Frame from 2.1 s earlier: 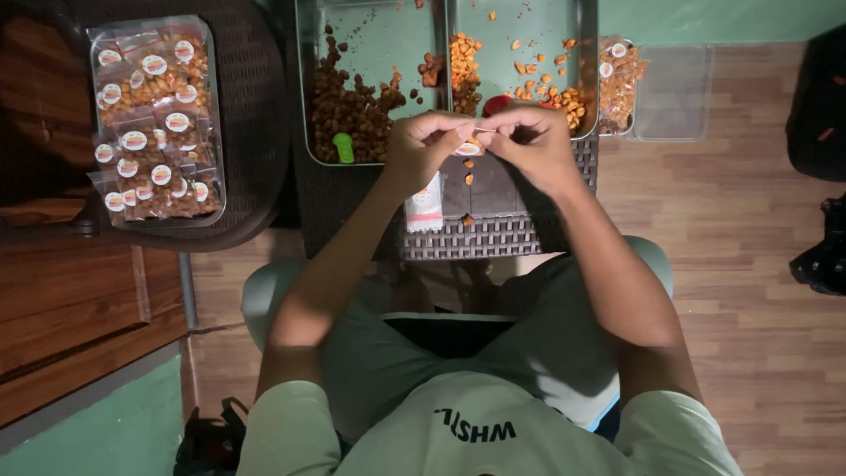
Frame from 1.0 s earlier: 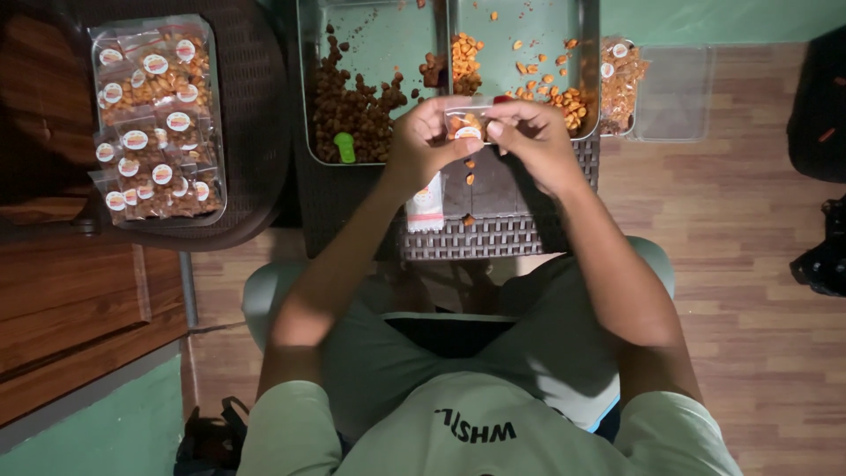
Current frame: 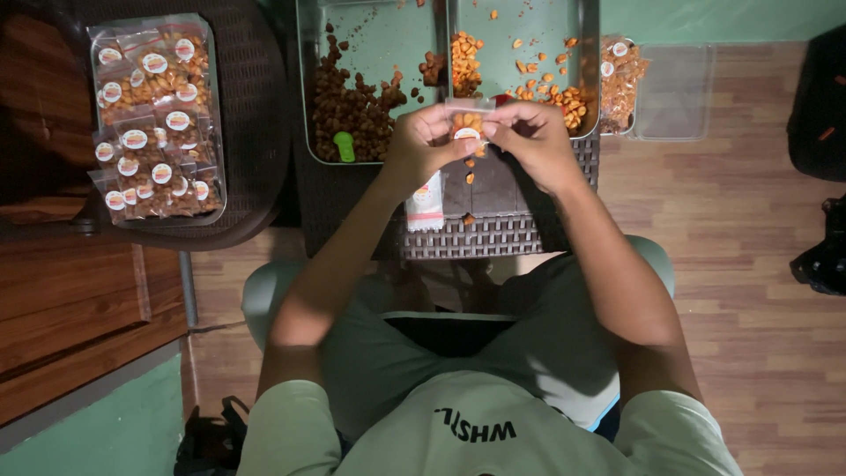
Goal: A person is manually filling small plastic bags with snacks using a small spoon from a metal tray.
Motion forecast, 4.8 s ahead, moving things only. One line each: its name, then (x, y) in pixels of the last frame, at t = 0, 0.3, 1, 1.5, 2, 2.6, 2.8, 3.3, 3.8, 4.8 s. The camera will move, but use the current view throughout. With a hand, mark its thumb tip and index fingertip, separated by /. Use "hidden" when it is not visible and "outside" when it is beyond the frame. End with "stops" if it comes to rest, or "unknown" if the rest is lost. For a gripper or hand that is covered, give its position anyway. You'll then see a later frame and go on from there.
small labeled bag of orange snacks: (467, 128) (468, 130) (467, 127) (468, 127) (472, 130) (474, 142) (468, 154) (433, 177) (262, 207) (34, 122)
left hand: (481, 145)/(478, 107) (476, 128)/(477, 119) (466, 111)/(473, 114) (465, 109)/(473, 116) (481, 148)/(480, 116) (481, 175)/(473, 120) (469, 180)/(457, 128) (434, 200)/(421, 153) (290, 221)/(260, 189) (92, 116)/(62, 103)
right hand: (479, 127)/(482, 112) (482, 121)/(483, 113) (480, 123)/(479, 114) (484, 116)/(482, 109) (491, 115)/(489, 110) (493, 119)/(490, 118) (488, 130)/(486, 125) (462, 157)/(464, 142) (318, 173)/(312, 154) (222, 177)/(228, 161)

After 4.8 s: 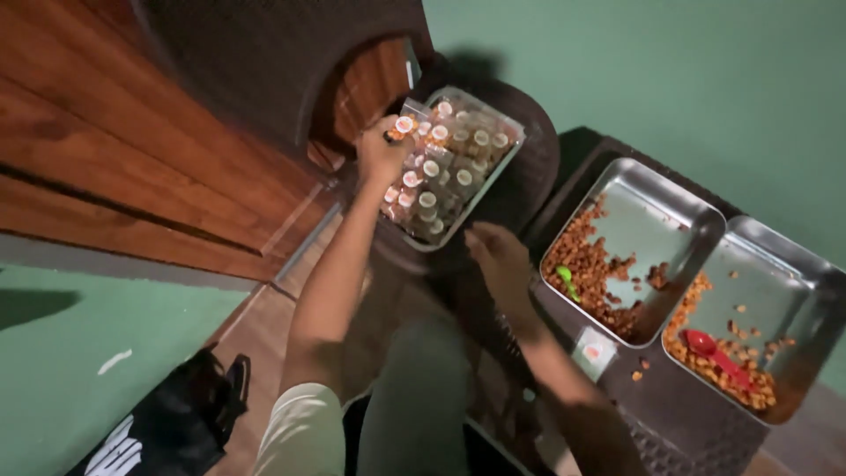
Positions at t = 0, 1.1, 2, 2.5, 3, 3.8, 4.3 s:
small labeled bag of orange snacks: (404, 126) (419, 129) (425, 124) stops
left hand: (412, 134)/(401, 114) (417, 121)/(415, 114) (403, 105)/(395, 105) (406, 182)/(405, 172) (442, 280)/(448, 264) (536, 338)/(537, 326) (552, 341)/(552, 329)
right hand: (470, 236)/(478, 227) (485, 244)/(486, 234) (495, 284)/(496, 275) (523, 342)/(522, 331) (561, 375)/(564, 360) (597, 388)/(608, 376) (601, 386)/(617, 375)

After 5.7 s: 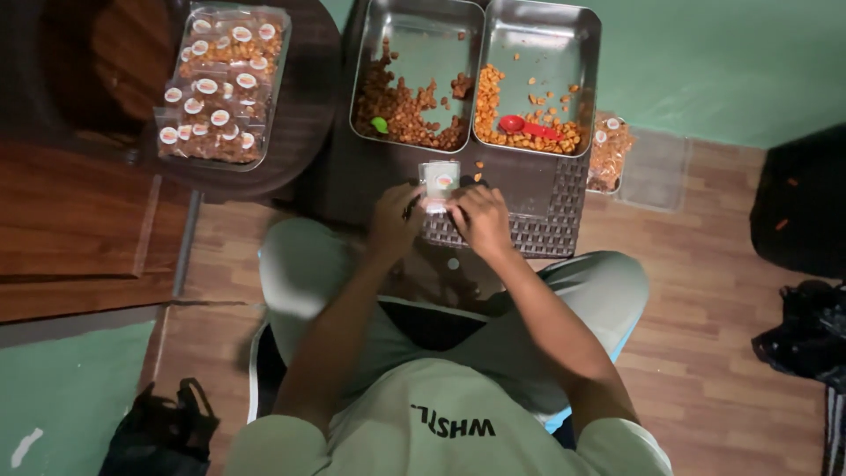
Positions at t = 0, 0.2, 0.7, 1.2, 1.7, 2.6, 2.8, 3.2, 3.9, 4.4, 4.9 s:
small clear zip bag with round sticker: (440, 184) (449, 183) (479, 173) (482, 166) (491, 170) (482, 167) (488, 166) (478, 165) (486, 168) (467, 188) (468, 188)
left hand: (421, 204)/(423, 188) (420, 202)/(419, 186) (479, 198)/(469, 190) (471, 179)/(471, 174) (475, 186)/(474, 181) (469, 187)/(468, 189) (469, 185)/(470, 188) (468, 186)/(463, 188) (468, 188)/(465, 189) (481, 203)/(484, 162) (479, 205)/(480, 167)
right hand: (447, 206)/(452, 207) (458, 199)/(462, 202) (473, 193)/(486, 199) (472, 190)/(475, 187) (477, 191)/(476, 186) (483, 186)/(483, 186) (485, 187)/(485, 189) (482, 188)/(486, 178) (491, 186)/(492, 184) (481, 193)/(479, 187) (485, 192)/(483, 186)

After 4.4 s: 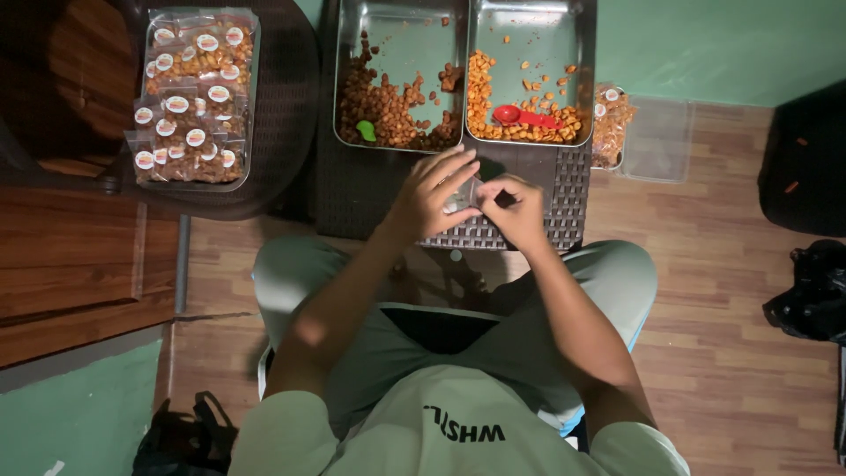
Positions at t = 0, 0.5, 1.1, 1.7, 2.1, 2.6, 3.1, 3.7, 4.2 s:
left hand: (481, 207)/(480, 166) (478, 209)/(476, 170) (464, 191)/(460, 169) (462, 191)/(449, 152) (458, 179)/(452, 161) (456, 175)/(456, 169) (482, 226)/(476, 165) (479, 221)/(476, 176) (478, 210)/(476, 180)
right hand: (479, 196)/(477, 190) (483, 193)/(481, 187) (487, 193)/(484, 187) (494, 186)/(490, 181) (490, 187)/(487, 181) (495, 182)/(491, 178) (480, 192)/(477, 191) stops

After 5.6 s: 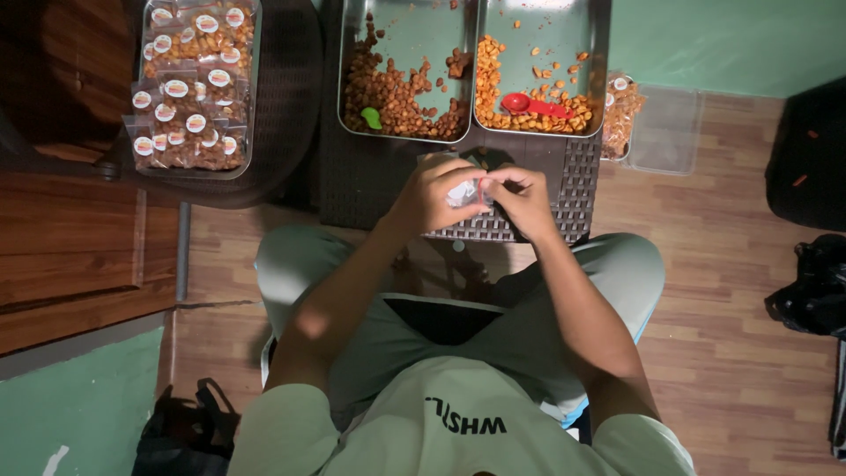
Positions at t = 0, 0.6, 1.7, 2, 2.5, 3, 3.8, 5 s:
small clear zip bag with round sticker: (465, 192) (462, 190) (451, 178) (402, 138) (335, 109) (350, 105) (342, 97) (357, 99)
green plastic measuring spoon: (371, 118) (371, 118) (371, 118) hidden hidden hidden (444, 93) (427, 89)
left hand: (487, 206)/(489, 174) (479, 200)/(482, 172) (472, 192)/(466, 163) (430, 150)/(408, 124) (364, 110)/(339, 89) (387, 118)/(354, 79) (385, 108)/(348, 72) (392, 108)/(358, 76)
right hand: (480, 184)/(479, 180) (481, 196)/(473, 185) (492, 172)/(489, 164) (489, 173)/(489, 162) (423, 180)/(424, 157) (381, 144)/(379, 131) (464, 84)/(467, 73) (459, 79)/(460, 75)

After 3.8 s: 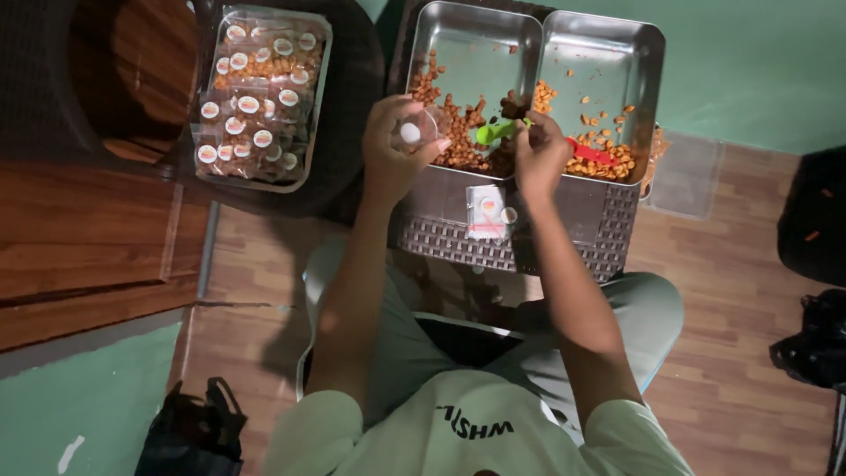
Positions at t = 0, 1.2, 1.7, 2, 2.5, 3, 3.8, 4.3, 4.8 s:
small clear zip bag with round sticker: (414, 131) (421, 131) (440, 137) (444, 140) (442, 144) (441, 139) (417, 119) (411, 118) (436, 120)
green plastic measuring spoon: (500, 131) (484, 126) (495, 122) (483, 126) (476, 124) (510, 103) (461, 133) (461, 130) (502, 103)
left hand: (452, 145)/(423, 109) (453, 143)/(426, 110) (473, 154)/(454, 117) (477, 158)/(461, 118) (471, 148)/(468, 129) (419, 108)/(467, 115) (400, 111)/(430, 93) (389, 106)/(422, 90) (452, 132)/(445, 100)
right hand: (520, 125)/(524, 115) (517, 120)/(517, 116) (530, 113)/(533, 108) (509, 110)/(513, 100) (505, 105)/(504, 92) (558, 97)/(554, 84) (485, 121)/(482, 116) (491, 122)/(487, 117) (540, 91)/(534, 88)

